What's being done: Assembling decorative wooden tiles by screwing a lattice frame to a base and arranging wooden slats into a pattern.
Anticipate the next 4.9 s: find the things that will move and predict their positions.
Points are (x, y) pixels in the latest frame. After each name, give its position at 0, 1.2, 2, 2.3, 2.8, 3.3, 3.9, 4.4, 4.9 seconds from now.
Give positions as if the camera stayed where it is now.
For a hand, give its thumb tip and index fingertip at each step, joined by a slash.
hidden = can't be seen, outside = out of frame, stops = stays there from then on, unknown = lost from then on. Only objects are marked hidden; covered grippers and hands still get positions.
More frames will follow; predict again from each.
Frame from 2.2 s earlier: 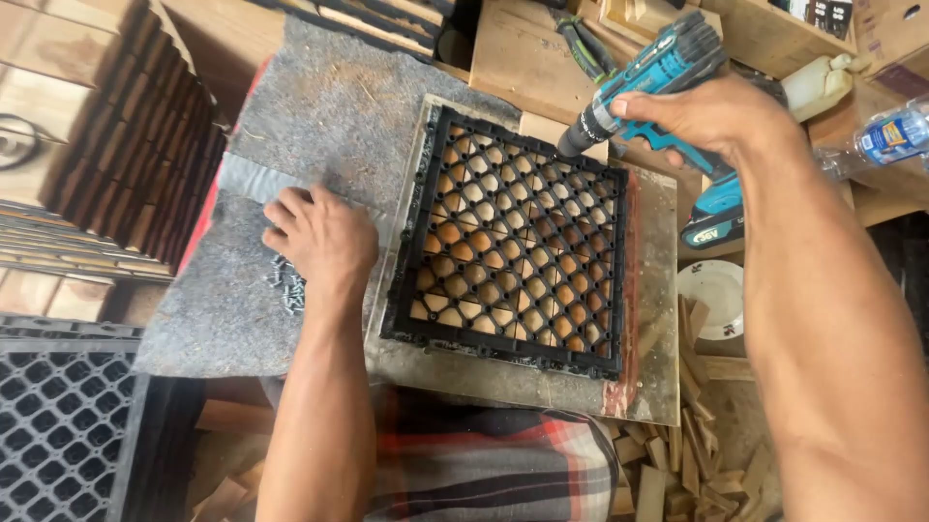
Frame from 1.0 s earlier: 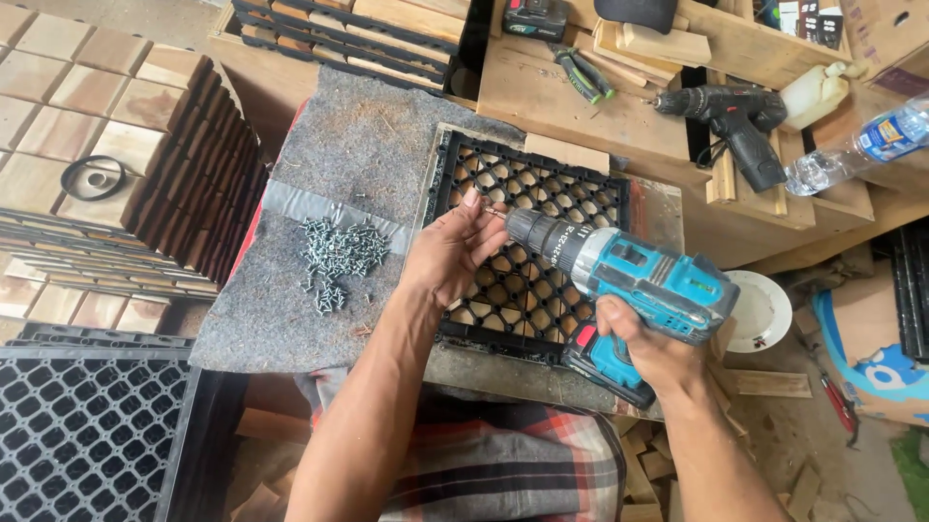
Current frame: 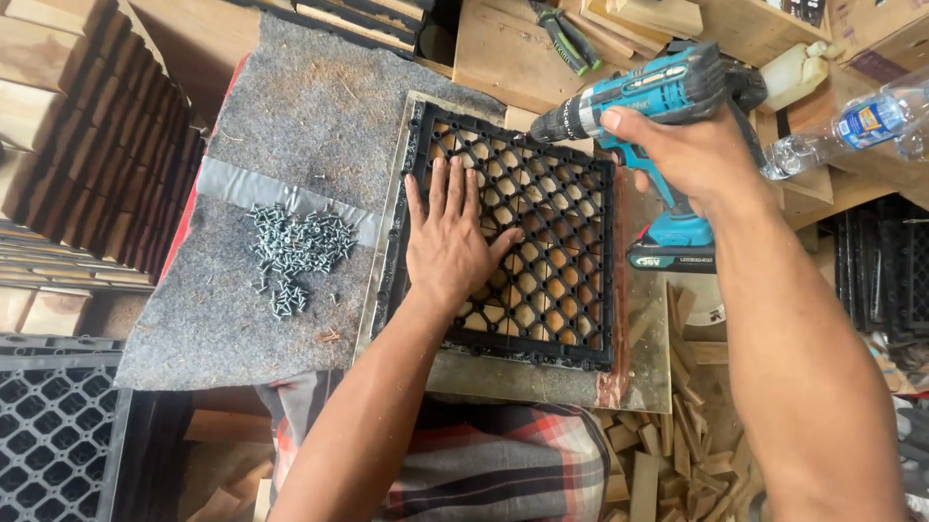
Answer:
blue cordless drill: (650, 99) (601, 74) (653, 272) (644, 297) (649, 297) (611, 87) (612, 70) (605, 84) (638, 183)
small metal screw: hidden hidden hidden (474, 198) (478, 230) (477, 134) (483, 124) (484, 131) hidden
left hand: (522, 229)/(471, 166) (295, 211)/(291, 216) (318, 182)/(318, 172) (461, 198)/(469, 200) (469, 224)/(480, 233) (483, 221)/(434, 176) (480, 215)/(432, 171) (472, 215)/(436, 183) (485, 222)/(460, 166)
right hand: (606, 119)/(618, 114) (561, 116)/(575, 96) (610, 292)/(628, 305) (602, 322)/(609, 341) (617, 351)/(632, 263) (565, 118)/(578, 106) (570, 107)/(580, 91) (554, 112)/(575, 113) (596, 225)/(609, 192)

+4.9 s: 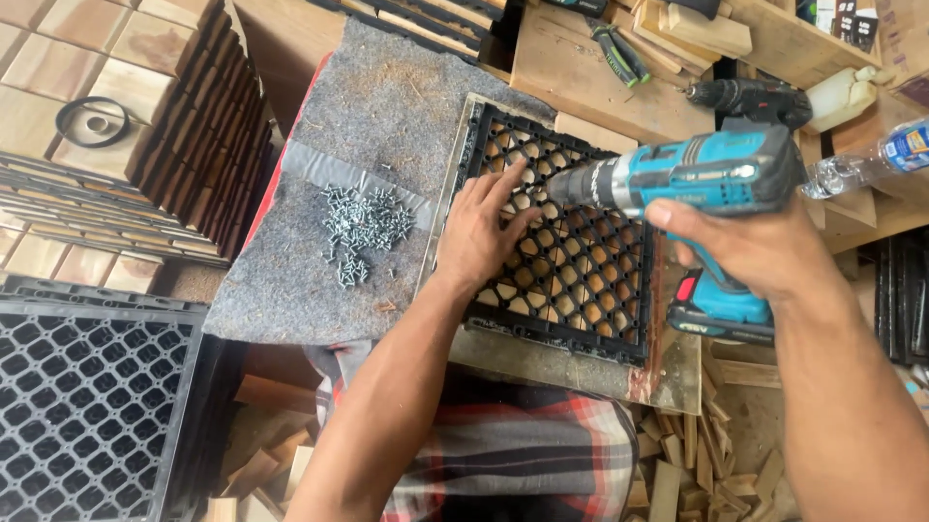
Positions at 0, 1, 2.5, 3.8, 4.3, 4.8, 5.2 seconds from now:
blue cordless drill: (694, 177) (719, 297) (618, 52) (709, 303) (668, 301) (697, 224) (632, 95)
small metal screw: hidden hidden hidden hidden (522, 201) (525, 173) (504, 126)
left hand: (538, 213)/(520, 160) (535, 237)/(541, 240) (546, 222)/(504, 165) (496, 199)/(484, 180) (512, 193)/(510, 189) (515, 170)/(500, 184) (511, 206)/(482, 176)
right hand: (652, 213)/(665, 185) (696, 353)/(703, 269) (586, 79)/(611, 102) (653, 318)/(658, 357) (630, 325)/(644, 289) (627, 273)/(651, 227) (591, 147)/(605, 123)

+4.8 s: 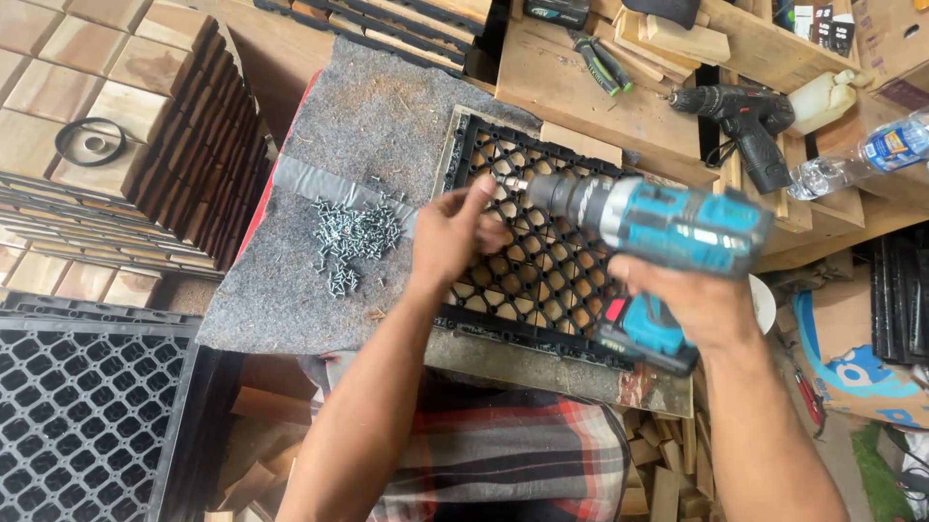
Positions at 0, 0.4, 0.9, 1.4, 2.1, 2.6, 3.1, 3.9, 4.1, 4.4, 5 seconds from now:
blue cordless drill: (668, 226) (604, 105) (555, 68) (523, 53) (539, 59) (594, 125) (631, 253) (580, 166) (555, 152) (518, 118) (508, 157)
small metal screw: (502, 181) (483, 137) hidden hidden hidden hidden hidden hidden hidden hidden hidden
left hand: (496, 179)/(485, 193) (497, 214)/(468, 185) (498, 209)/(465, 180) (497, 209)/(464, 177) (400, 222)/(362, 200) (385, 189)/(378, 187) (457, 193)/(462, 197) (461, 227)/(446, 214) (462, 226)/(445, 213) (458, 227)/(441, 215) (376, 167)/(369, 159)
right hand: (603, 275)/(625, 231) (567, 155)/(580, 132) (552, 132)/(544, 119) (531, 112)/(553, 107) (537, 119)/(554, 99) (568, 179)/(580, 183) (582, 291)/(596, 319) (554, 226)/(577, 227) (542, 213)/(562, 213) (538, 174)/(546, 171) (528, 214)/(529, 192)

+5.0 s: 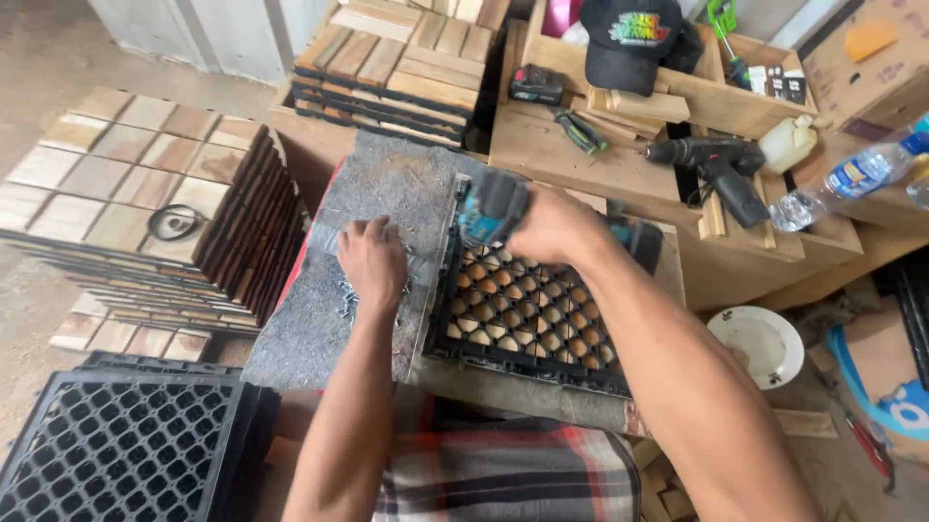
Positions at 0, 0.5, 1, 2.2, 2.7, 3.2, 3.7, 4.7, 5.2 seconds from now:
blue cordless drill: (493, 209) (629, 296) (642, 330) (549, 242) (508, 204) (485, 220) (600, 330) (605, 373) (540, 257)
left hand: (391, 228)/(386, 222) (400, 239)/(394, 243) (462, 256)/(456, 247) (460, 299)/(437, 278) (432, 271)/(406, 272) (364, 278)/(357, 281) (437, 280)/(431, 276) (465, 317)/(471, 324) (452, 327)/(442, 315)
right hand: (513, 253)/(516, 236) (600, 339)/(615, 332) (606, 356)/(621, 369) (539, 293)/(554, 290) (521, 249)/(530, 248) (508, 265)/(514, 237) (535, 370)/(554, 349) (593, 402)/(575, 337) (532, 309)/(549, 303)

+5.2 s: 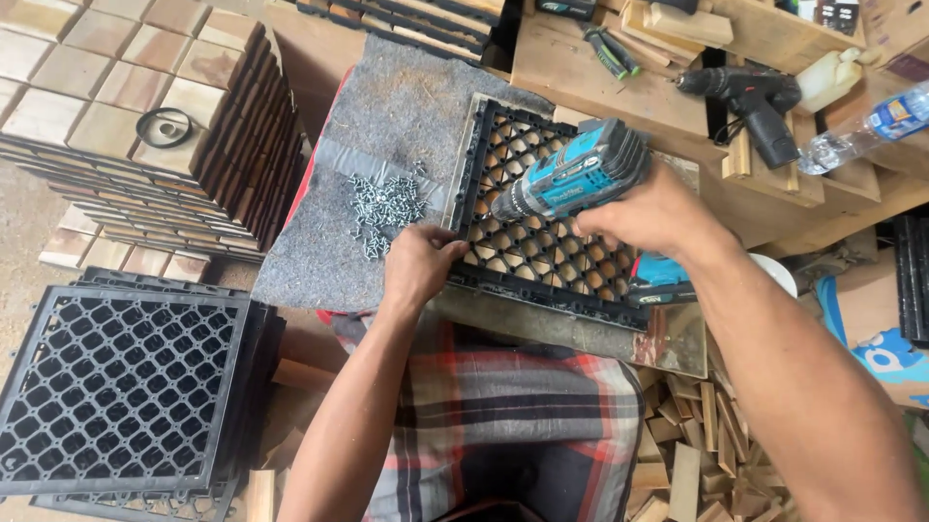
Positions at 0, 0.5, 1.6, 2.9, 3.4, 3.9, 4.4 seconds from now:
blue cordless drill: (578, 174) (537, 144) (676, 271) (676, 310) (688, 300) (682, 305) (694, 301)
small metal screw: hidden hidden hidden (553, 236) (541, 226) stops
left hand: (468, 252)/(457, 241) (465, 244)/(453, 245) (375, 210)/(367, 211) (552, 212)/(546, 220) (540, 214)/(543, 225) (535, 217)/(536, 228) (536, 220)/(535, 229)
right hand: (565, 229)/(583, 224) (557, 200)/(548, 190) (642, 318)/(657, 304) (624, 330)/(647, 307) (649, 318)/(662, 300) (647, 325)/(658, 305) (655, 323)/(668, 304)

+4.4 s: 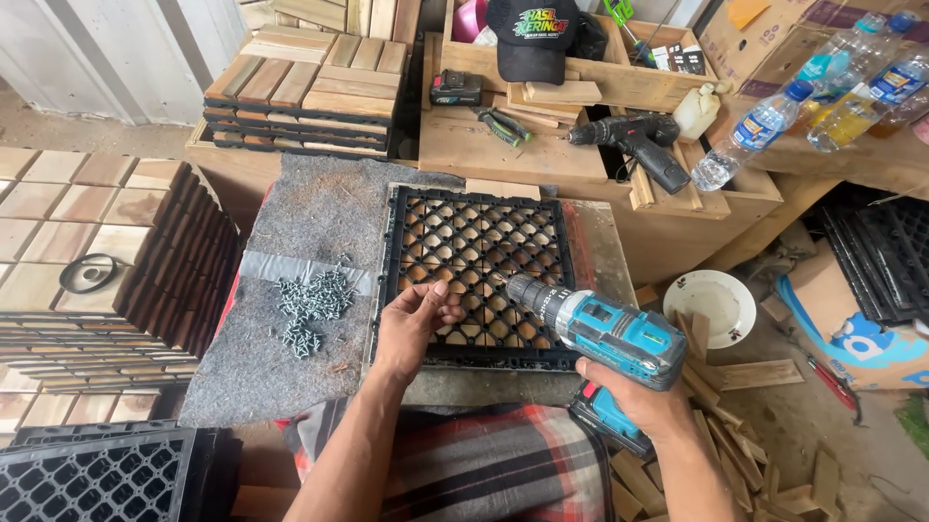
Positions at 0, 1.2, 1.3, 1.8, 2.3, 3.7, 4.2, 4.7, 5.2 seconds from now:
blue cordless drill: (610, 332) (595, 358) (604, 332) (568, 274) (514, 252) (620, 348) (615, 342) (590, 318) (594, 329)
small metal screw: (446, 291) (465, 292) (467, 297) hidden hidden hidden hidden hidden hidden
small metal screw: hidden hidden hidden hidden hidden (452, 285) (463, 287) (470, 292) (471, 300)
left hand: (443, 287)/(447, 295) (458, 289)/(465, 292) (456, 294)/(467, 300) (471, 333)/(438, 285) (367, 289)/(342, 269) (453, 286)/(436, 286) (463, 290)/(461, 282) (465, 291)/(473, 294) (461, 299)/(472, 297)
right hand: (580, 362)/(589, 341) (606, 338)/(580, 317) (584, 373)/(589, 346) (573, 323)/(573, 323) (532, 305)/(540, 288) (583, 382)/(596, 381) (588, 385)/(590, 377) (564, 354)/(569, 360) (572, 368)/(572, 344)

